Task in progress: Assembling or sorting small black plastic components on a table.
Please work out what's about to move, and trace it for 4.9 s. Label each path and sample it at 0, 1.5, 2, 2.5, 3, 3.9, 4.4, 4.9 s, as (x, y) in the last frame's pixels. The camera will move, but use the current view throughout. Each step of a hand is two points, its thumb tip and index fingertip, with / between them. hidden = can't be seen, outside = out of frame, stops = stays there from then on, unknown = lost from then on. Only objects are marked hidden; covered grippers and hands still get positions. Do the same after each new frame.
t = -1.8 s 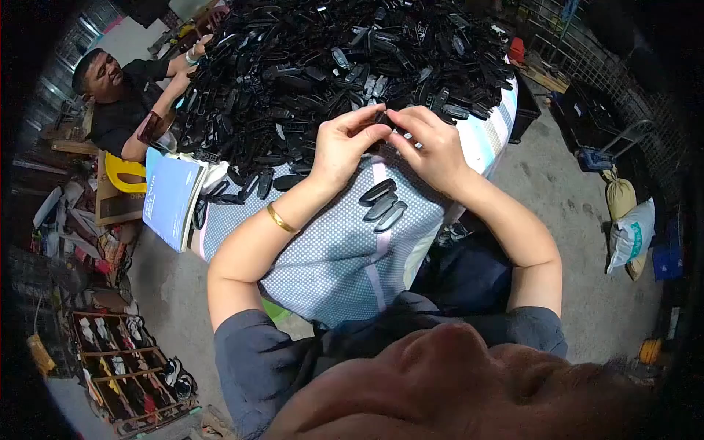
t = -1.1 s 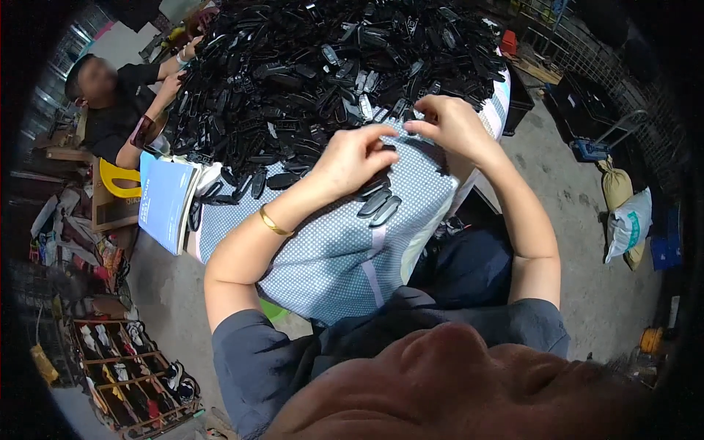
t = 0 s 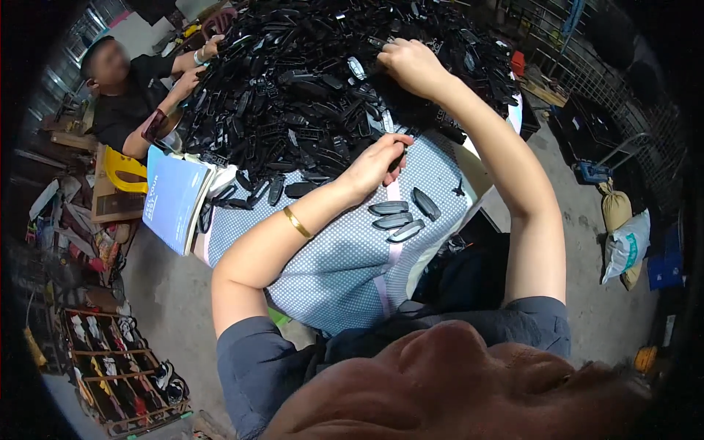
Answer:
black plastic hair clip: (396, 159) (401, 130) (409, 142) (425, 193) stops
black plastic hair clip: hidden hidden hidden hidden (397, 132) (397, 133) (401, 138) (407, 197)
left hand: (399, 146)/(410, 144) (389, 132)/(392, 114) (396, 139)/(403, 126) (380, 159)/(377, 151) (390, 142)/(394, 123) (387, 140)/(390, 122) (390, 135)/(399, 123) (414, 177)/(416, 161)
right hand: (387, 68)/(385, 64) (400, 136)/(405, 128) (403, 158)/(409, 148) (397, 158)/(403, 141) (429, 123)/(417, 100) (407, 135)/(399, 133) (392, 154)/(394, 149) (435, 58)/(433, 48)

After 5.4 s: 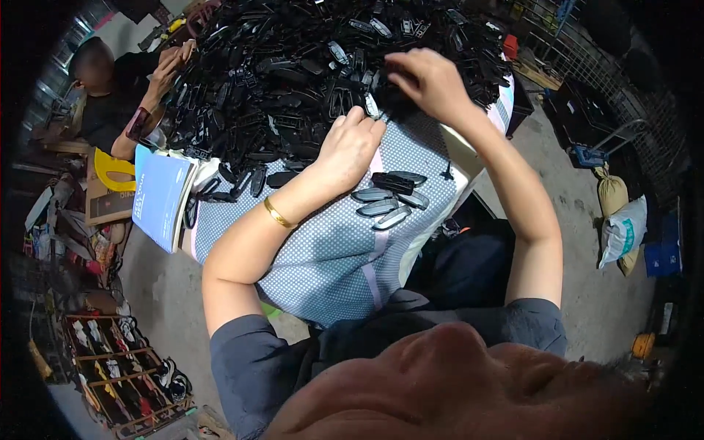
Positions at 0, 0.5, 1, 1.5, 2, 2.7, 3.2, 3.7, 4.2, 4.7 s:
black plastic hair clip: hidden (362, 121) (379, 114) (383, 117) (392, 143) hidden hidden hidden hidden hidden
black plastic hair clip: hidden hidden hidden hidden hidden hidden (376, 126) (380, 117) (381, 117) (388, 111)
left hand: (370, 144)/(374, 138) (375, 133)/(364, 111) (369, 123)/(373, 96) (367, 112)/(374, 90) (399, 160)/(405, 129) (374, 123)/(377, 108) (382, 134)/(382, 116) (381, 123)/(383, 109) (378, 127)/(379, 110) (373, 112)/(379, 92)
right hand: (393, 76)/(388, 57) (397, 111)/(401, 103) (389, 109)/(378, 108) (374, 136)/(374, 126) (410, 123)/(404, 106) (410, 141)/(393, 123) (411, 100)/(402, 91) (397, 121)/(388, 110) (391, 131)/(386, 110) (385, 128)/(387, 109)

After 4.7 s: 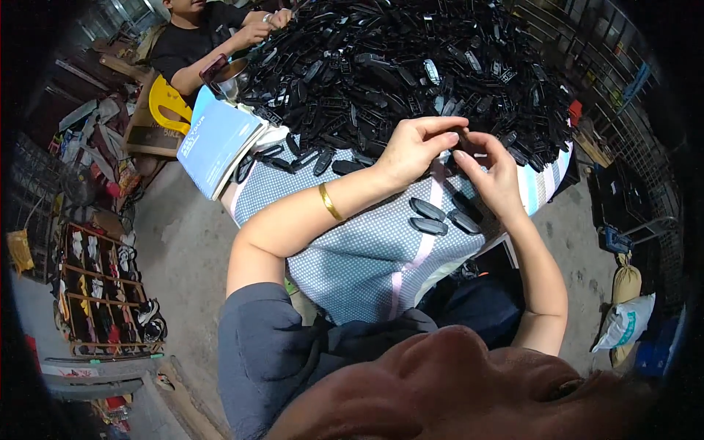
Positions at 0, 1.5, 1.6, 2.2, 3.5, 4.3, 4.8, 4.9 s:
black plastic hair clip: (464, 141) (464, 144) (461, 135) hidden (468, 201) stops
left hand: (453, 137)/(461, 121) (455, 152)/(468, 140) (453, 141)/(464, 130) (465, 150)/(470, 162) (419, 184)/(421, 167) (448, 144)/(453, 125) (451, 136)/(460, 122) (450, 135)/(460, 125)
right hand: (457, 155)/(463, 139) (446, 168)/(453, 144) (448, 165)/(457, 136) (438, 168)/(435, 125) (474, 186)/(469, 163) (457, 160)/(463, 141) (452, 156)/(460, 138) (447, 160)/(452, 146)

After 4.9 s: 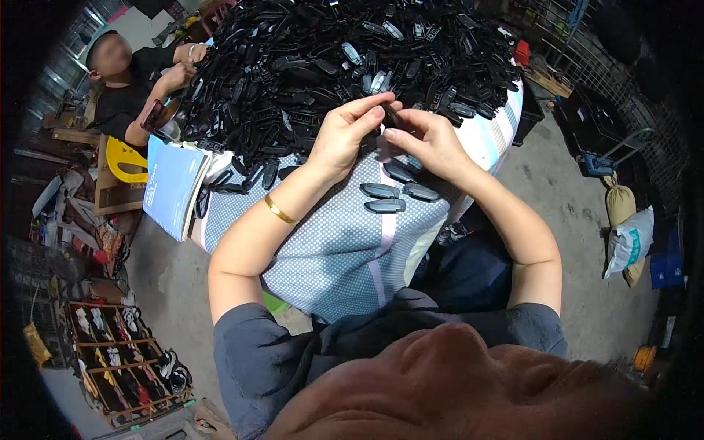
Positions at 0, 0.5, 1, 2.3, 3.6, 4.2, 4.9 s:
black plastic hair clip: (392, 117) (385, 122) (395, 191) stops
black plastic hair clip: hidden hidden hidden hidden (391, 114) (405, 158) (407, 170)
left hand: (381, 110)/(390, 96) (383, 118)/(388, 102) (380, 134)/(383, 120) (405, 121)/(412, 113) (379, 109)/(390, 98) (341, 136)/(346, 110) (384, 142)/(393, 124)
right hand: (387, 135)/(389, 120) (404, 135)/(403, 110) (420, 163)/(413, 149) (440, 132)/(428, 119) (393, 132)/(394, 113) (413, 170)/(403, 154) (401, 129)/(407, 119)

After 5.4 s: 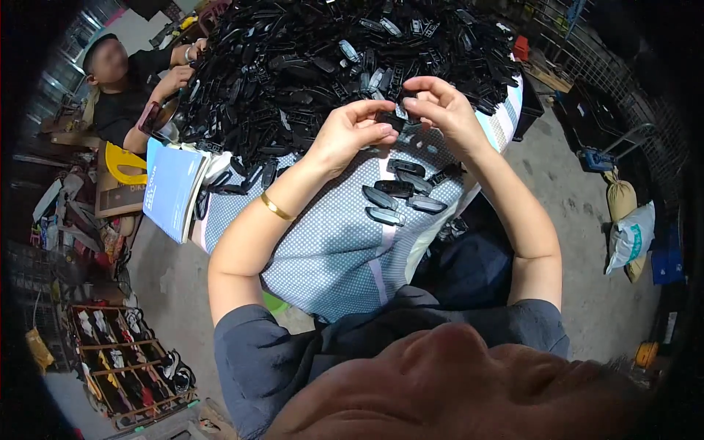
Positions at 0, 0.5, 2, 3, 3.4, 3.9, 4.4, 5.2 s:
black plastic hair clip: (388, 121) (395, 115) (388, 115) (408, 185) stops
black plastic hair clip: hidden hidden hidden hidden (396, 110) (384, 104) (391, 114) (400, 162)
left hand: (389, 126)/(392, 109) (387, 127)/(390, 108) (372, 109)/(382, 95) (372, 143)/(364, 133) (387, 119)/(386, 104) (381, 114)/(382, 96) (375, 111)/(387, 98) (347, 129)/(353, 105)
right hand: (404, 108)/(399, 84) (405, 105)/(399, 83) (382, 133)/(384, 123) (406, 119)/(404, 105) (405, 116)/(401, 109) (398, 113)/(392, 101) (384, 131)/(387, 117) (369, 134)/(379, 111)

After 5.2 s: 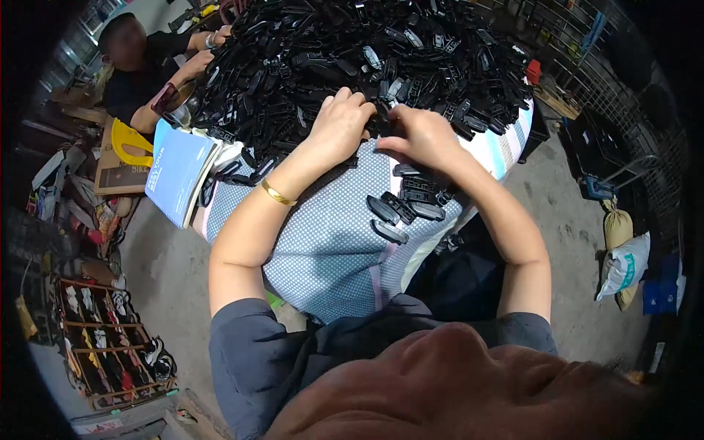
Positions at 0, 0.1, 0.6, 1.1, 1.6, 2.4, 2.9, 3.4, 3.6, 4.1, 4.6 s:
black plastic hair clip: hidden hidden (388, 108) (395, 112) (396, 111) (402, 164) stops
left hand: (361, 134)/(369, 111) (363, 133)/(370, 113) (379, 113)/(382, 97) (384, 115)/(387, 98) (381, 106)/(387, 93) (363, 128)/(367, 109) (376, 127)/(374, 109) (391, 120)/(397, 110) (387, 122)/(387, 109) (394, 123)/(393, 104) (385, 114)/(396, 102)
right hand: (383, 141)/(394, 120) (380, 138)/(390, 115) (420, 100)/(418, 86) (408, 108)/(396, 104) (395, 119)/(398, 105) (404, 167)/(409, 154) (405, 128)/(402, 96) (406, 113)/(401, 106) (404, 113)/(398, 113) (405, 119)/(404, 112) (391, 134)/(395, 127)

